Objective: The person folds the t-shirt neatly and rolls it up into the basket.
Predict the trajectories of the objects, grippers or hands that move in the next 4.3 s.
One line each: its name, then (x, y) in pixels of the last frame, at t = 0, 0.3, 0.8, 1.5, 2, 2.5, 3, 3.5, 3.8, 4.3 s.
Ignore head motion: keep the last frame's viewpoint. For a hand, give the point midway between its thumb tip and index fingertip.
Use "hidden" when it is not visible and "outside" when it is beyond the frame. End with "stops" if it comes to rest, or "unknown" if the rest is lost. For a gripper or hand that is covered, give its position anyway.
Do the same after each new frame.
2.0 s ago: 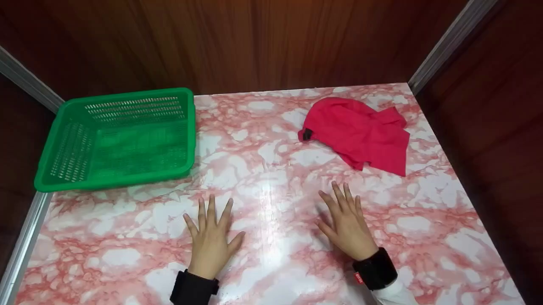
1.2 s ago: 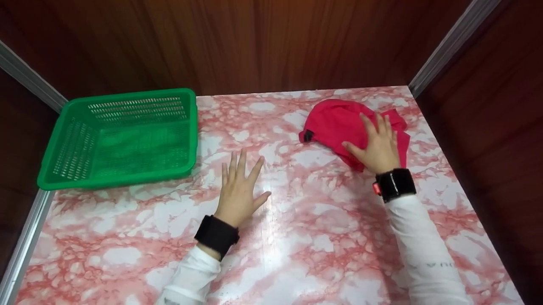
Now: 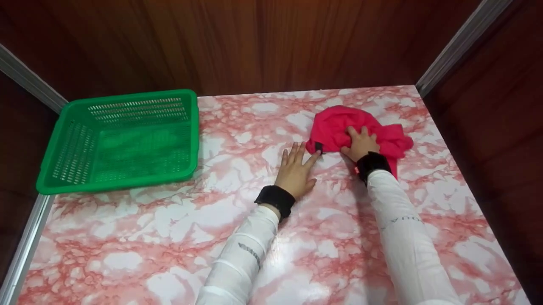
red t-shirt: (353, 134) (350, 141) (344, 147) (287, 221) stops
left hand: (322, 164) (323, 165) (297, 180) (239, 224) (239, 220) (244, 213) (240, 203) (232, 228) (238, 200) (239, 192)
right hand: (349, 137) (348, 143) (347, 147) (327, 189) (355, 184) (339, 178) (336, 177) (340, 179) (338, 177) (336, 169)

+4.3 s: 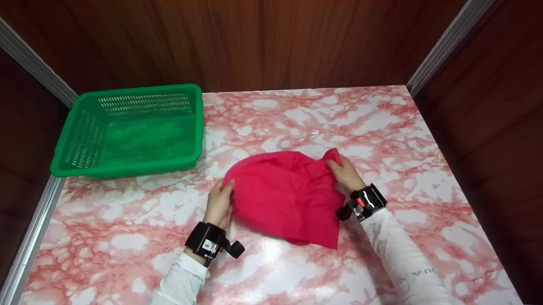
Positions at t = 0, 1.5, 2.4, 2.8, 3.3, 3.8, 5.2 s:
red t-shirt: (284, 195) (293, 189) (299, 209) (296, 210) (296, 211) (303, 206) (320, 228)
left hand: (240, 177) (223, 170) (214, 180) (224, 183) (228, 188) (216, 174) (256, 205)
right hand: (330, 158) (392, 183) (348, 138) (333, 145) (339, 152) (372, 141) (385, 157)

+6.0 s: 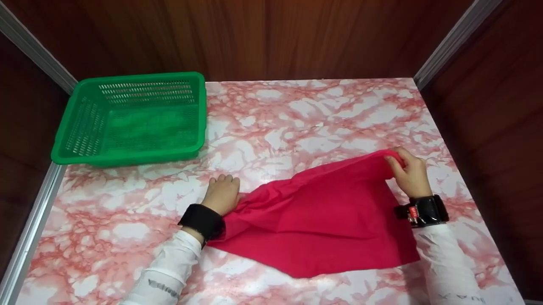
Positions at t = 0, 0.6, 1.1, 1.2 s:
red t-shirt: (321, 220) (316, 218) (311, 203) hidden
left hand: (245, 190) (238, 161) (226, 119) unknown
right hand: (389, 152) (396, 151) (406, 126) unknown

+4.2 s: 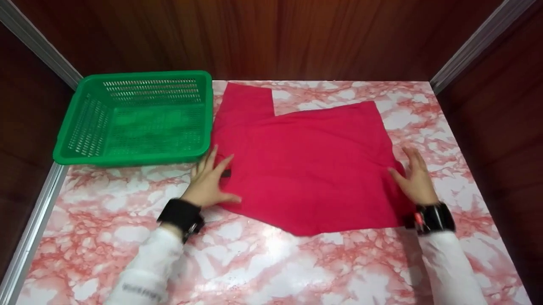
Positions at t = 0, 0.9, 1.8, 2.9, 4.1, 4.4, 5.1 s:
red t-shirt: (304, 168) (304, 168) (308, 166) (303, 178) stops
left hand: (242, 174) (225, 191) (233, 172) (217, 241) (202, 244) (206, 243) (213, 272)
right hand: (399, 155) (415, 197) (416, 173) (414, 220) (422, 216) (420, 218) (415, 235)

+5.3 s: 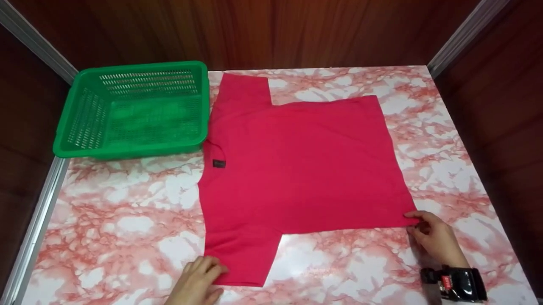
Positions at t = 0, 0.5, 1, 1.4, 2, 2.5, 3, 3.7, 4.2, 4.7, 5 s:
red t-shirt: (301, 168) (300, 168) (300, 168) (300, 167) (300, 166) (300, 156) (299, 149) (299, 148) (300, 148) (301, 149) (302, 153)
left hand: (227, 275) (233, 269) (234, 263) (232, 253) (243, 249) (233, 191) (227, 146) (236, 122) (265, 144) (262, 152) unknown
right hand: (410, 219) (410, 215) (411, 208) (410, 207) (413, 203) (418, 175) (413, 153) (396, 147) (361, 141) (357, 149) (358, 152)

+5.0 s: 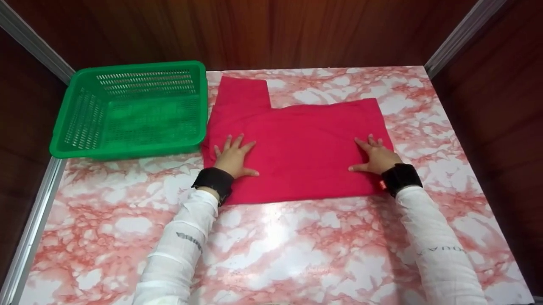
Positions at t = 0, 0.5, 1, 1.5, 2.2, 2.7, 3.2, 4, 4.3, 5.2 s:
red t-shirt: (300, 152) (303, 165) (303, 174) (302, 181) (301, 190) (301, 190) (301, 190) (301, 189) (303, 188) (307, 191)
right hand: (356, 152) (362, 165) (364, 174) unknown

